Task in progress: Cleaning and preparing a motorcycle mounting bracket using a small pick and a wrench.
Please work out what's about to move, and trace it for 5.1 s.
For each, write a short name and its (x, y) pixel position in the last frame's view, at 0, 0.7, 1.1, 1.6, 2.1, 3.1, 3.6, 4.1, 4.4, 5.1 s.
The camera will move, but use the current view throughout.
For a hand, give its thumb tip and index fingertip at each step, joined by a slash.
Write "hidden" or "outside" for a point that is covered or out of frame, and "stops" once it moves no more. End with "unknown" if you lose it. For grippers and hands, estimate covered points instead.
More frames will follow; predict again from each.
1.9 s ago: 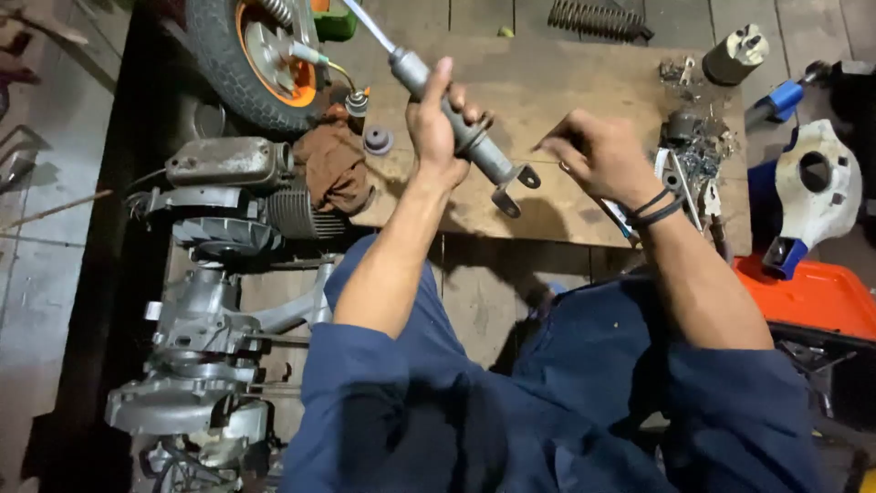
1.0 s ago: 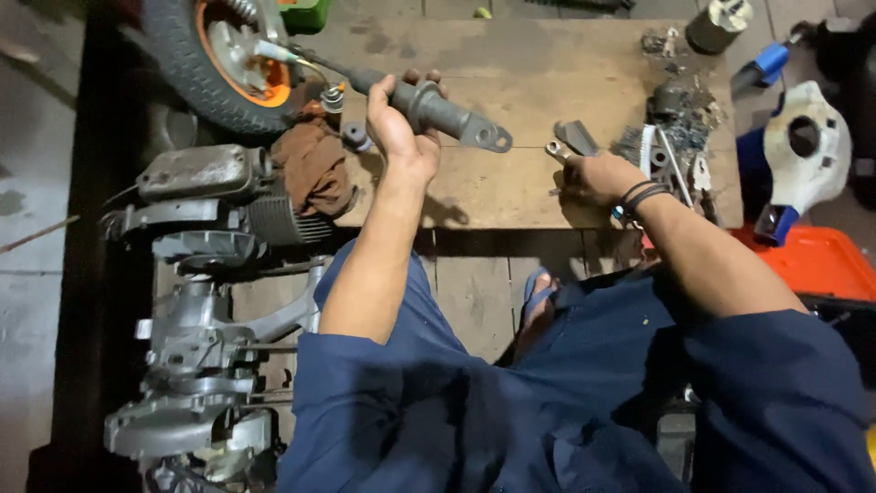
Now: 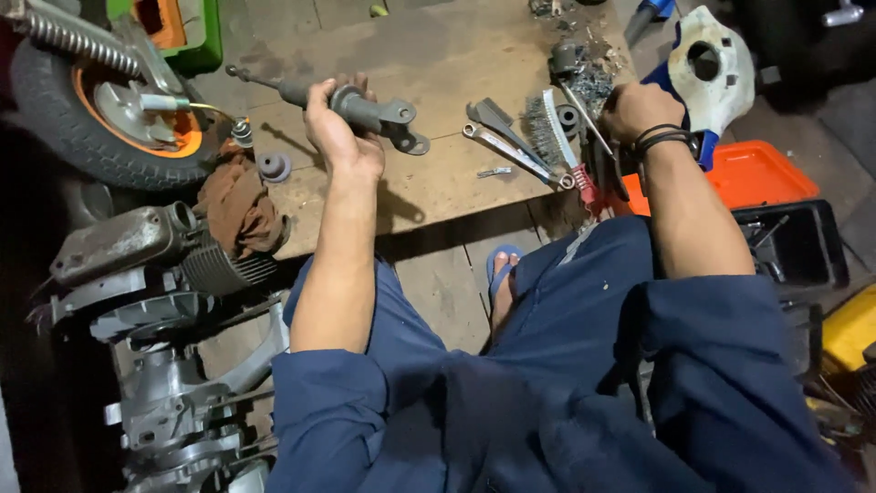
grey shock absorber with forked mounting bracket: (342, 104) (348, 109) (338, 108) (331, 116) (316, 120) (282, 119) (272, 121) stops
thin metal pick (file): (586, 119) (590, 99) (573, 90) (551, 63) (431, 174) (416, 127) (422, 176) (429, 175) (440, 174) (442, 171)
left hand: (325, 86)/(333, 80) (332, 90)/(337, 87) (318, 90)/(325, 87) (314, 94)/(317, 91) (299, 108)/(302, 100) (272, 95)/(237, 83) (267, 103)/(210, 91) (269, 101)/(195, 90) (265, 102)/(191, 100) (271, 103)/(193, 92)
right hand: (609, 116)/(616, 113) (609, 110)/(621, 98) (589, 100)/(601, 101) (523, 67)/(515, 54) (391, 169)/(394, 133) (452, 132)/(415, 82) (424, 185)/(392, 168) (422, 184)/(390, 169) (425, 183)/(393, 167) (424, 179)/(397, 164)

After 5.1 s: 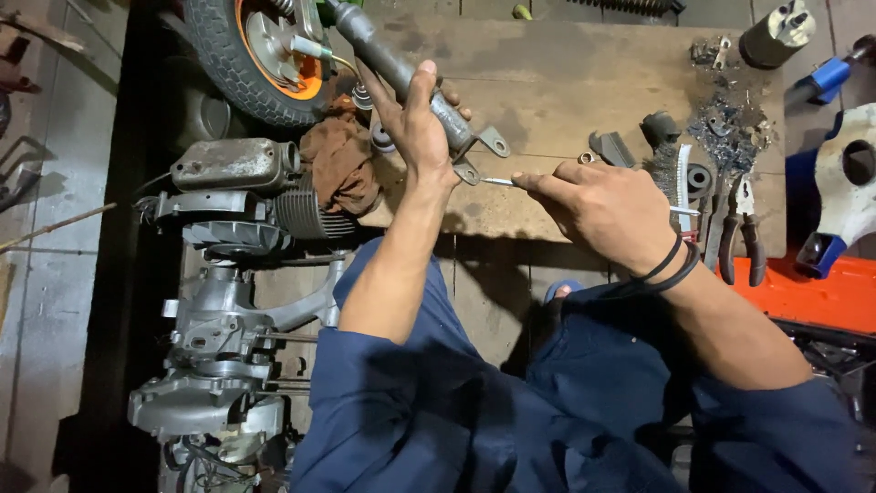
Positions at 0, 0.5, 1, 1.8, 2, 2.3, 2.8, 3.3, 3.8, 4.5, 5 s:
grey shock absorber with forked mounting bracket: (416, 90) (423, 95) (424, 98) (426, 94) (433, 95) (444, 101) (434, 99) (434, 98) stops
left hand: (428, 74)/(358, 42) (434, 76)/(365, 48) (432, 81)/(380, 58) (421, 73)/(395, 57) (433, 73)/(402, 53) (449, 82)/(412, 57) (435, 81)/(400, 58) (436, 79)/(391, 58) (438, 80)/(407, 58) (447, 78)/(408, 49) (443, 77)/(398, 54)

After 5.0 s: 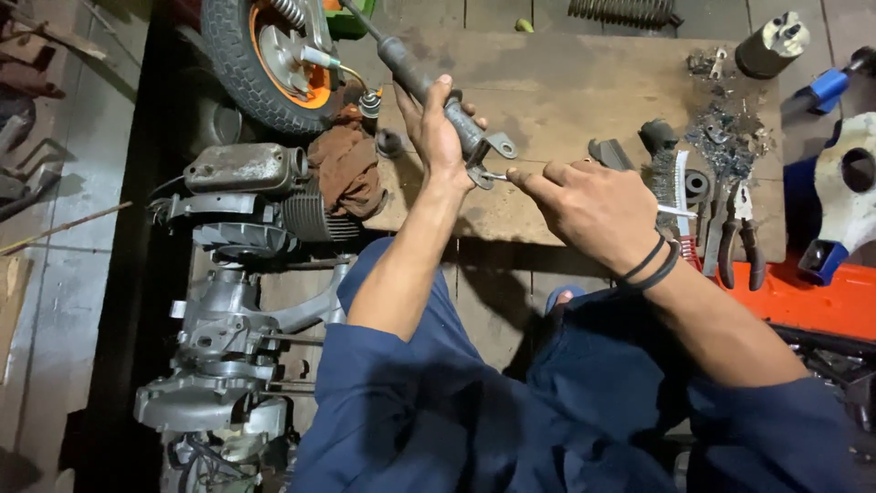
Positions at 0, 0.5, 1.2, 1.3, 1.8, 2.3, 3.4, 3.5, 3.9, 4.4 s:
grey shock absorber with forked mounting bracket: (437, 100) (433, 99) (436, 96) (436, 96) (434, 99) (431, 98) (419, 109) (422, 109) (454, 96) (434, 91)
thin metal pick (file): (586, 194) (587, 185) (588, 188) (582, 187) (584, 185) (585, 190) (556, 144) (573, 129) (572, 124) (552, 144)
left hand: (444, 86)/(401, 64) (437, 85)/(400, 59) (444, 85)/(396, 60) (446, 86)/(396, 60) (441, 87)/(394, 61) (438, 87)/(390, 61) (408, 80)/(388, 78) (406, 87)/(409, 92) (463, 78)/(454, 70) (417, 79)/(429, 70)
right hand: (545, 190)/(517, 166) (537, 178)/(513, 159) (538, 178)/(518, 161) (538, 179)/(522, 163) (540, 178)/(528, 167) (539, 183)/(514, 161) (555, 146)/(555, 128) (554, 142)/(576, 117) (539, 139)/(564, 152) (553, 143)/(538, 129)

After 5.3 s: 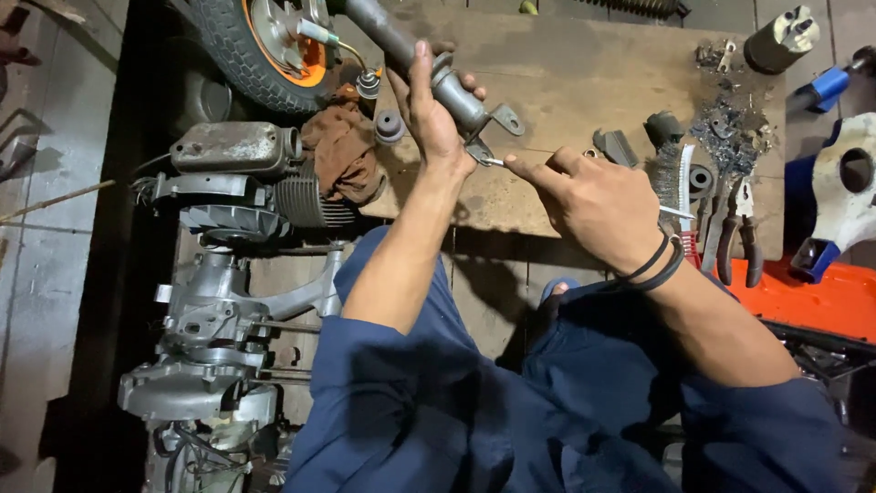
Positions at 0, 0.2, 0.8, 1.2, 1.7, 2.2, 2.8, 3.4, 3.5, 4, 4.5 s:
left hand: (421, 55)/(413, 37) (430, 62)/(422, 45) (430, 64)/(425, 49) (420, 65)/(411, 54) (424, 66)/(413, 52) (432, 68)/(424, 56) (423, 64)/(417, 53) (427, 66)/(424, 58) (423, 64)/(427, 58) (426, 64)/(426, 57) (424, 62)/(434, 58)

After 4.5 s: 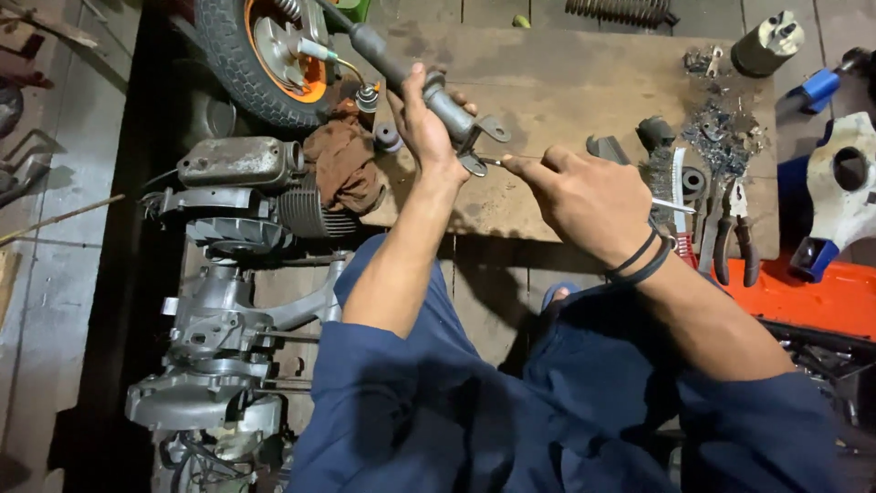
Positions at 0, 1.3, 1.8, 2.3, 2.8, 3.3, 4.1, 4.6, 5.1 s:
left hand: (417, 73)/(427, 68) (423, 72)/(416, 57) (430, 76)/(421, 62) (432, 77)/(427, 63) (429, 77)/(424, 63) (432, 74)/(429, 62) (427, 75)/(428, 64) (439, 77)/(437, 63) (435, 74)/(435, 63)
right hand: (540, 176)/(514, 153) (548, 191)/(520, 164) (546, 191)/(519, 163) (548, 188)/(523, 163) (542, 178)/(518, 159) (551, 191)/(522, 168) (544, 186)/(521, 170) stops

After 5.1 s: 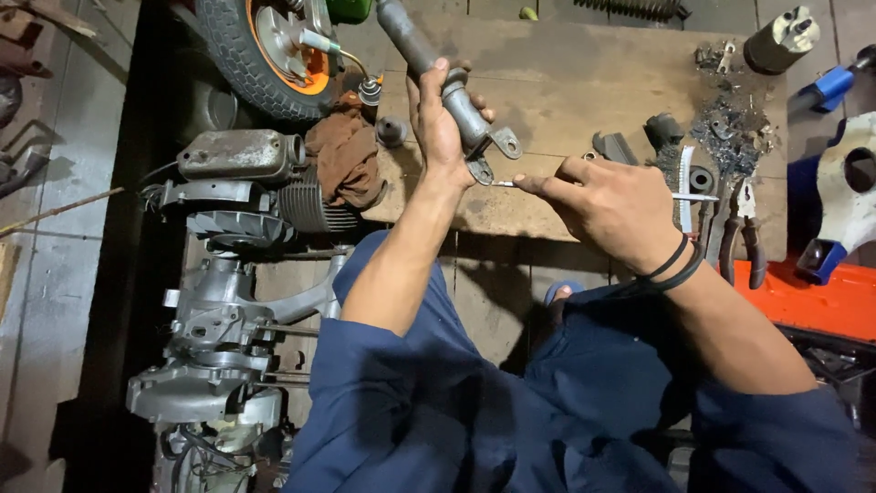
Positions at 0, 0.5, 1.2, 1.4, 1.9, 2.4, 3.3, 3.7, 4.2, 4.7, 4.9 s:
grey shock absorber with forked mounting bracket: (442, 82) (445, 84) (452, 86) (447, 84) (442, 83) (440, 87) (428, 94) (428, 96) (430, 93) (442, 98) (444, 100)
thin metal pick (file): (601, 190) (600, 192) (595, 189) (599, 192) (598, 192) (591, 192) (585, 187) (569, 193) (577, 190) (577, 177) (579, 179)
left hand: (440, 70)/(440, 59) (442, 72)/(440, 60) (449, 73)/(446, 58) (447, 73)/(441, 59) (441, 71)/(435, 57) (443, 75)/(429, 59) (420, 72)/(416, 75) (421, 73)/(413, 75) (422, 74)/(422, 76) (430, 71)/(442, 77) (433, 72)/(450, 77)
right hand: (550, 187)/(527, 173) (550, 187)/(525, 173) (546, 186)/(515, 171) (552, 191)/(523, 174) (549, 189)/(524, 171) (541, 187)/(517, 164) (541, 171)/(530, 145) (527, 181)/(501, 150) (531, 175)/(512, 150) (537, 168)/(527, 153) (536, 171)/(528, 156)

